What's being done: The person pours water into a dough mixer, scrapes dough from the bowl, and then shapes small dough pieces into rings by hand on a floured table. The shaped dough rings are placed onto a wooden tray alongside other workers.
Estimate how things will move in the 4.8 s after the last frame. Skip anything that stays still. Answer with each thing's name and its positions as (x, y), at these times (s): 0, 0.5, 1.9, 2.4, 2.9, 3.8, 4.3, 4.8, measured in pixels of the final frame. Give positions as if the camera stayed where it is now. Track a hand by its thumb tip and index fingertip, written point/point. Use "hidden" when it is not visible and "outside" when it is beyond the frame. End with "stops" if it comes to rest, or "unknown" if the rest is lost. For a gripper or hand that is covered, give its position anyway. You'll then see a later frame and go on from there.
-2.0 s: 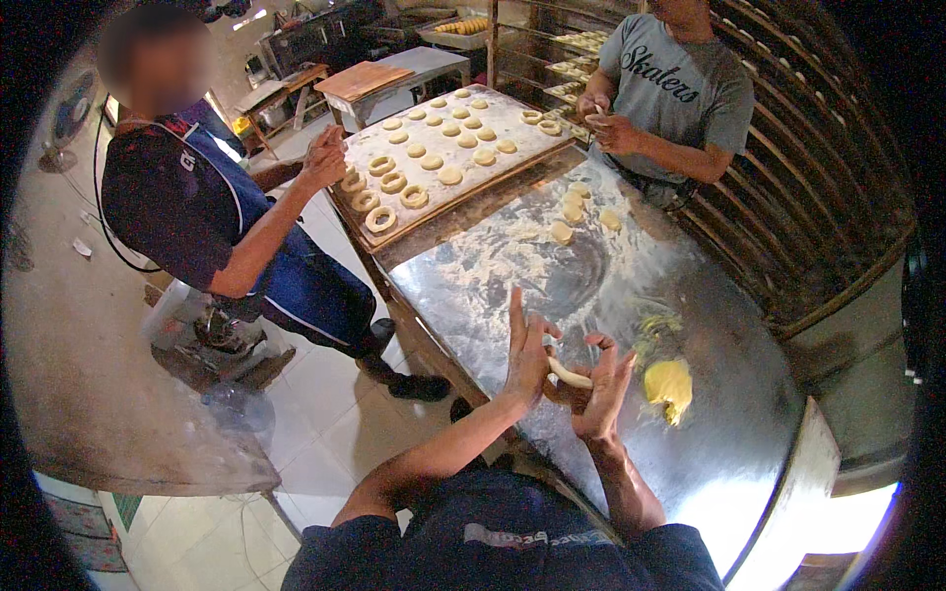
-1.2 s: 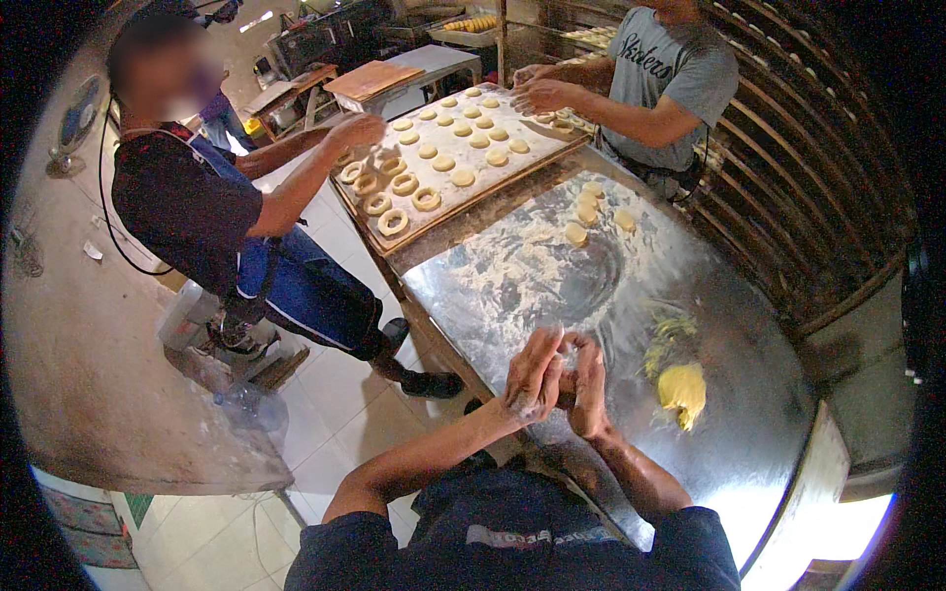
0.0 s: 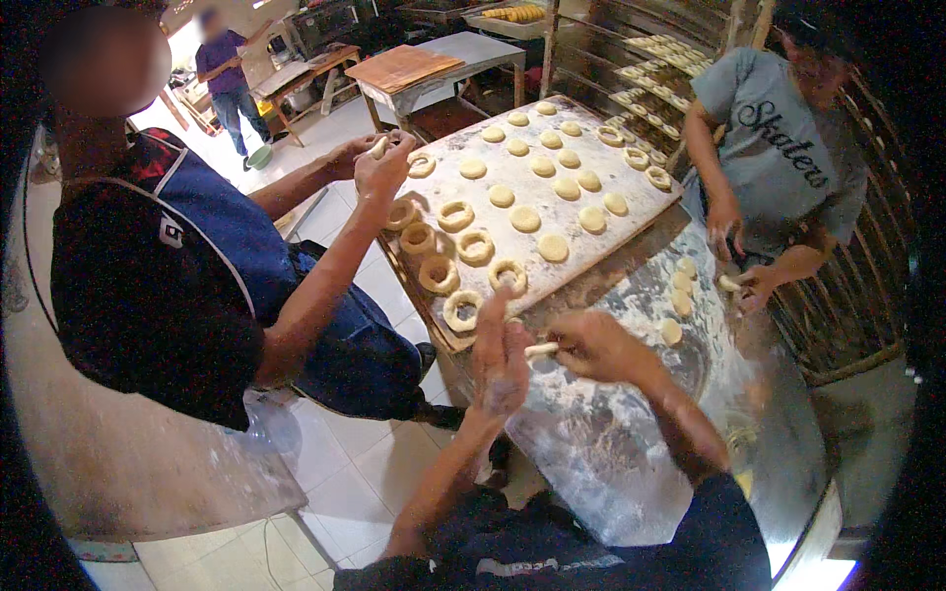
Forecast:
pale dough piece: (541, 350) (443, 194) hidden hidden hidden hidden (444, 191) (444, 191)
pale dough piece: (501, 195) hidden (621, 432) (653, 515) (662, 509) (667, 519) (634, 477) (582, 397)
left hand: (505, 329)/(503, 302) (377, 404)/(393, 392) (630, 437)/(629, 418) (662, 517)/(680, 482) (676, 502)/(686, 464) (676, 502)/(679, 465) (630, 440)/(625, 403) (569, 376)/(573, 344)
right hand: (560, 363)/(551, 341) (430, 178)/(434, 164) (667, 484)/(683, 475) (665, 519)/(675, 506) (668, 509)/(695, 496) (720, 510)/(694, 483) (675, 467)/(650, 450) (579, 400)/(571, 385)

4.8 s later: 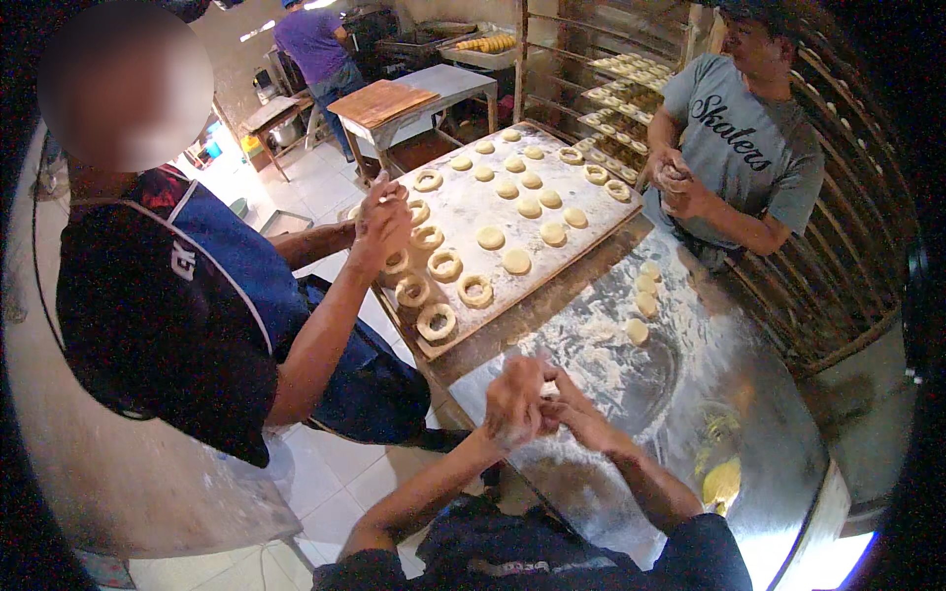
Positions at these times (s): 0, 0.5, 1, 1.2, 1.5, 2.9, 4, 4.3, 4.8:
pale dough piece: (548, 393) (467, 218) (501, 242) stops
pale dough piece: (491, 236) (491, 236) (491, 236) (500, 237) (602, 401) (668, 509) (659, 501) (633, 473) (564, 375)
left hand: (533, 373)/(533, 342) (405, 366)/(415, 346) (399, 380)/(422, 376) (416, 379)/(434, 370) (533, 417)/(536, 406) (655, 507)/(682, 467) (650, 472)/(645, 437) (625, 444)/(617, 400) (542, 338)/(533, 306)
right hand: (546, 395)/(539, 384) (465, 220)/(462, 216) (493, 229)/(507, 219) (491, 247)/(501, 238) (599, 394)/(616, 373) (661, 499)/(693, 480) (692, 483)/(673, 465) (666, 451)/(641, 435) (592, 349)/(574, 346)

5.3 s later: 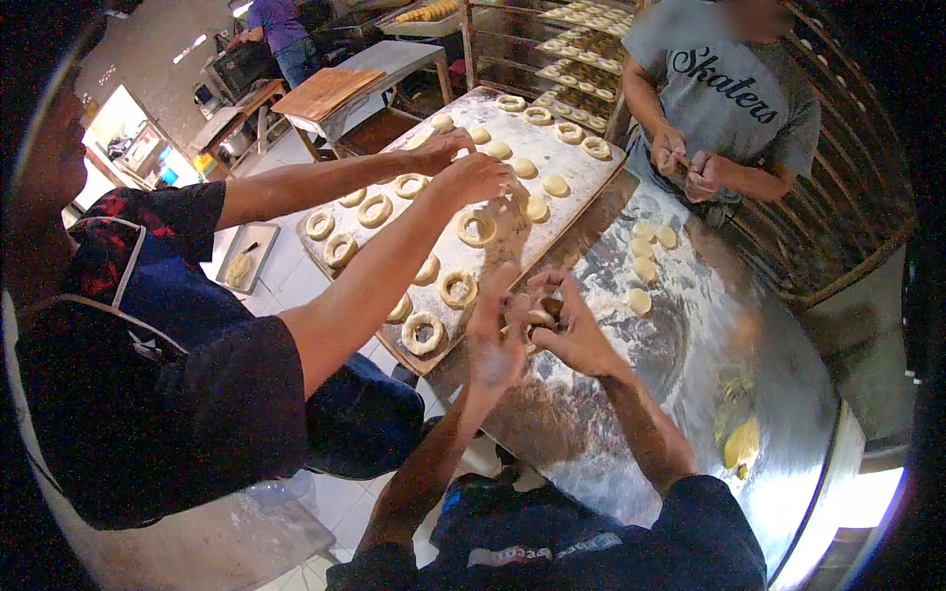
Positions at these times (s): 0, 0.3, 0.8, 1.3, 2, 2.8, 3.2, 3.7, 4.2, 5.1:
pale dough piece: (538, 315) (505, 259) stops
pale dough piece: (535, 210) (535, 210) (535, 210) (534, 209) (643, 412) (711, 517) (681, 478) (693, 470) (708, 519) (741, 550)
left hand: (518, 299)/(506, 271) (490, 280)/(467, 241) (486, 235)/(479, 217) (517, 300)/(509, 286) (632, 425)/(643, 407) (681, 498)/(689, 461) (655, 470)/(675, 424) (672, 420)/(651, 383) (672, 457)/(661, 423) (704, 481)/(706, 450)
right hand: (534, 325)/(536, 282) (518, 245)/(547, 208) (546, 226)/(555, 214) (523, 199)/(541, 188) (659, 456)/(674, 443) (681, 505)/(693, 485) (655, 469)/(687, 442) (657, 461)/(657, 437) (727, 482)/(700, 460) (753, 501)/(714, 486)

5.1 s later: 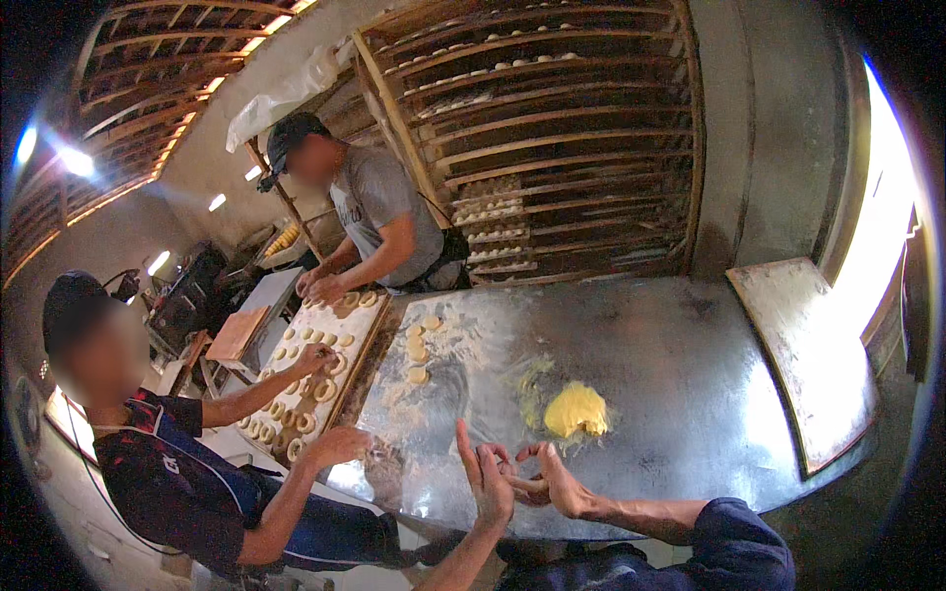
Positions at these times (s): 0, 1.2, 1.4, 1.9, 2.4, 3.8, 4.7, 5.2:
pale dough piece: (522, 485) (440, 461) (392, 429) (319, 371) (336, 371) (318, 363) stops
pale dough piece: (346, 340) (346, 340) (346, 340) (346, 340) (360, 343) (469, 445) (469, 442) (474, 471)
left hand: (488, 455)/(460, 432) (400, 443)/(379, 424) (364, 425)/(349, 404) (307, 366)/(301, 355) (326, 368)/(319, 356) (467, 444)/(455, 437) (435, 426)/(421, 414) (443, 446)/(411, 431)
right hand: (546, 443)/(514, 455) (435, 425)/(427, 439) (377, 417)/(379, 423) (314, 362)/(317, 340) (358, 340)/(366, 330) (475, 445)/(476, 437) (471, 452)/(484, 422) (493, 430)/(481, 432)

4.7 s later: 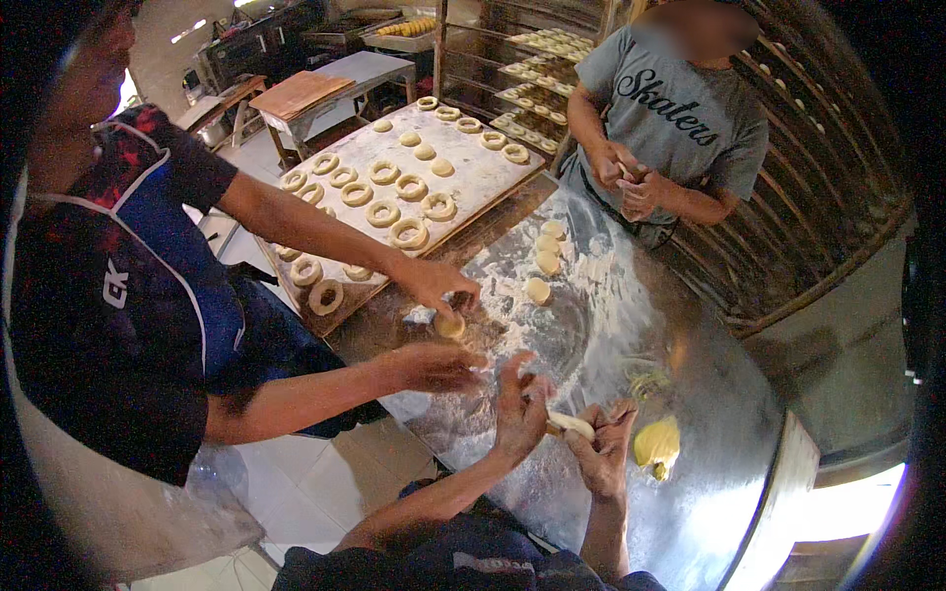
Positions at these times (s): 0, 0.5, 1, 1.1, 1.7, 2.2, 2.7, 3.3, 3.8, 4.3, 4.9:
pale dough piece: (571, 426) (583, 482) (586, 480) (586, 501) (555, 452) (494, 321) (467, 181) (488, 180) stops
pale dough piece: hidden (456, 356) (456, 356) (456, 356) (456, 356) (456, 356) (456, 356) (460, 361) (517, 396) (578, 431) (620, 464)
left hand: (550, 387)/(536, 356) (576, 443)/(565, 415) (571, 446)/(560, 404) (587, 471)/(583, 433) (543, 419)/(536, 385) (481, 300)/(476, 264) (450, 158)/(455, 149) (472, 184)/(464, 163) (526, 376)/(543, 352) (573, 432)/(564, 413) (607, 465)/(628, 420)
right hand: (565, 437)/(594, 411) (635, 457)/(603, 434) (643, 459)/(593, 448) (637, 467)/(587, 451) (587, 430)/(546, 424) (524, 301)/(498, 310) (485, 165)/(492, 159) (454, 365)/(471, 348) (560, 380)/(576, 379) (589, 441)/(591, 429) (609, 461)/(639, 443)

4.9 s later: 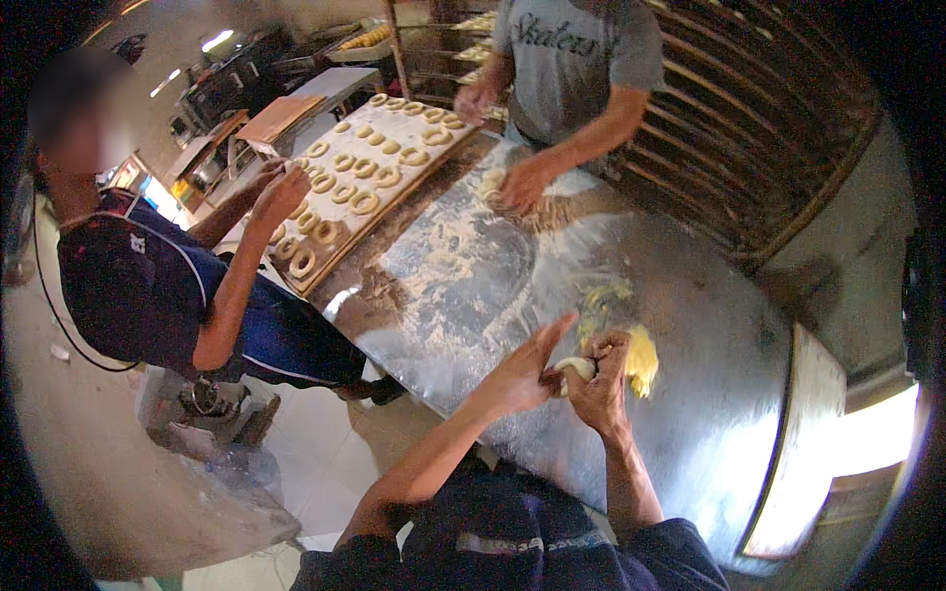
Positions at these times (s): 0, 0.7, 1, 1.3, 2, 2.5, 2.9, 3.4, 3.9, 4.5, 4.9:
pale dough piece: (573, 369) (511, 333) (505, 338) (514, 363) (528, 407) (488, 349) (428, 297) (413, 152) stops
pale dough piece: (390, 146) (390, 146) (390, 146) (390, 146) (390, 146) (390, 146) (390, 146) (390, 146) (390, 146) (480, 309) (504, 301)
left hand: (560, 373)/(567, 319) (479, 295)/(463, 267) (472, 293)/(459, 266) (488, 318)/(465, 277) (499, 362)/(478, 313) (448, 304)/(433, 266) (397, 254)/(390, 223) (350, 282)/(363, 273) (402, 292)/(420, 292) (439, 348)/(450, 337) (504, 316)/(506, 291)
right hand: (566, 371)/(589, 345) (524, 325)/(537, 311) (542, 319)/(533, 311) (568, 342)/(535, 330) (578, 360)/(534, 361) (503, 312)/(500, 308) (412, 311)/(414, 294) (408, 147)/(409, 138) (409, 135)/(419, 127) (489, 301)/(501, 268) (541, 362)/(554, 360)

